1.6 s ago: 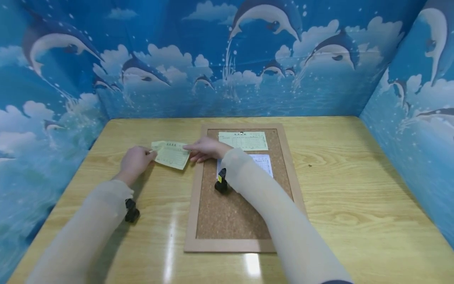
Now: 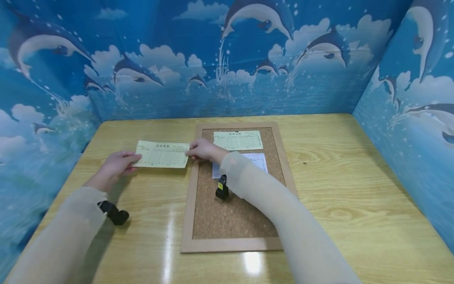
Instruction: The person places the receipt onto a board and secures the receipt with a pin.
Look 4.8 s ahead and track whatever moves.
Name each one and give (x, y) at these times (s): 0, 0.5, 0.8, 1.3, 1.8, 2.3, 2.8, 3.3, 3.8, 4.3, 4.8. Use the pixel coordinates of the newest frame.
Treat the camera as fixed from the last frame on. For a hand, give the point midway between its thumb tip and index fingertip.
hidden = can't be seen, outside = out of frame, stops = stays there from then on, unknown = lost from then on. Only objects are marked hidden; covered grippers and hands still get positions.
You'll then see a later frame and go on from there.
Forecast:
pale yellow receipt: (162, 155) (162, 155) (164, 155) (166, 155) (169, 157) (176, 157) (179, 159) (185, 159) (193, 162) (198, 164) (205, 167)
left hand: (139, 156) (140, 155) (139, 155) (142, 156) (146, 158) (151, 161) (154, 162) (159, 162) (165, 164) (171, 169) (178, 173)
right hand: (188, 154) (189, 153) (191, 154) (194, 154) (198, 155) (204, 156) (208, 157) (214, 158) (221, 158) (226, 161) (233, 164)

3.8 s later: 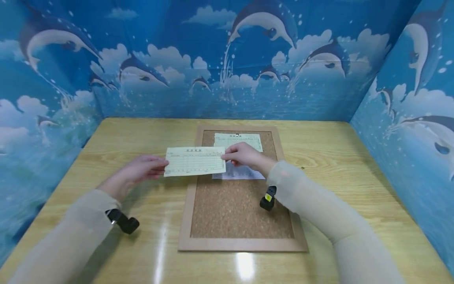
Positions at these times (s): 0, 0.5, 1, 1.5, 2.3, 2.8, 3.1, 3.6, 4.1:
pale yellow receipt: (195, 161) (200, 164) (207, 167) (213, 170) (221, 174) (227, 175) (230, 177) (234, 180) (237, 183)
left hand: (167, 163) (172, 167) (179, 171) (185, 174) (193, 177) (198, 178) (201, 181) (205, 184) (208, 188)
right hand: (223, 159) (227, 162) (234, 165) (240, 169) (248, 172) (253, 173) (256, 173) (259, 177) (262, 180)

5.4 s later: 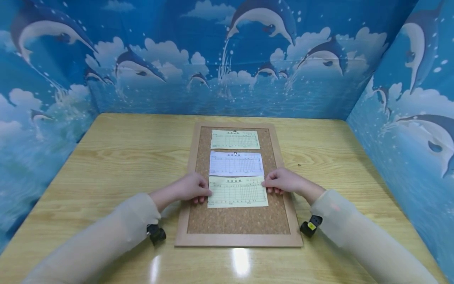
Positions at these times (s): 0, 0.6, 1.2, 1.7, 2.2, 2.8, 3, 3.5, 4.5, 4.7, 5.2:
left hand: (207, 197) (204, 195) (209, 197) (218, 200) (220, 205) (220, 209) (220, 210) unknown
right hand: (265, 188) (266, 189) (265, 189) (266, 189) (253, 196) (252, 202) (252, 203) (260, 201) (282, 179) (288, 173) (303, 166)

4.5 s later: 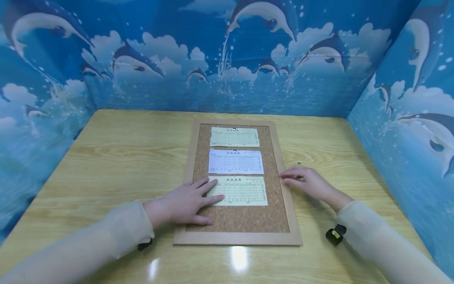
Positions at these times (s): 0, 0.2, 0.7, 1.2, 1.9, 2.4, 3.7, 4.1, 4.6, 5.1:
right hand: (282, 177) (288, 172) (303, 164) (304, 166) (303, 166) (298, 161) (298, 164) (298, 163) (296, 161) (293, 160)

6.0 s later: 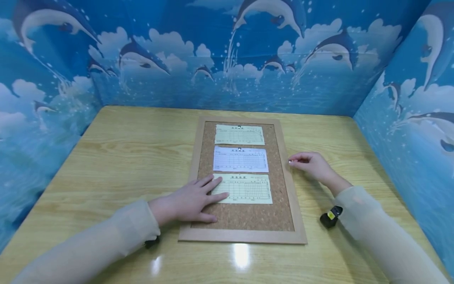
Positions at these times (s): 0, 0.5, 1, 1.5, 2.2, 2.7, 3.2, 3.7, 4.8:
small metal thumbtack: (290, 162) (283, 163) (278, 164) (272, 167) (260, 172) (251, 173) (246, 174) (242, 174) (240, 174)
right hand: (288, 162) (282, 163) (277, 165) (271, 167) (259, 173) (250, 174) (245, 174) (241, 174) (237, 174)

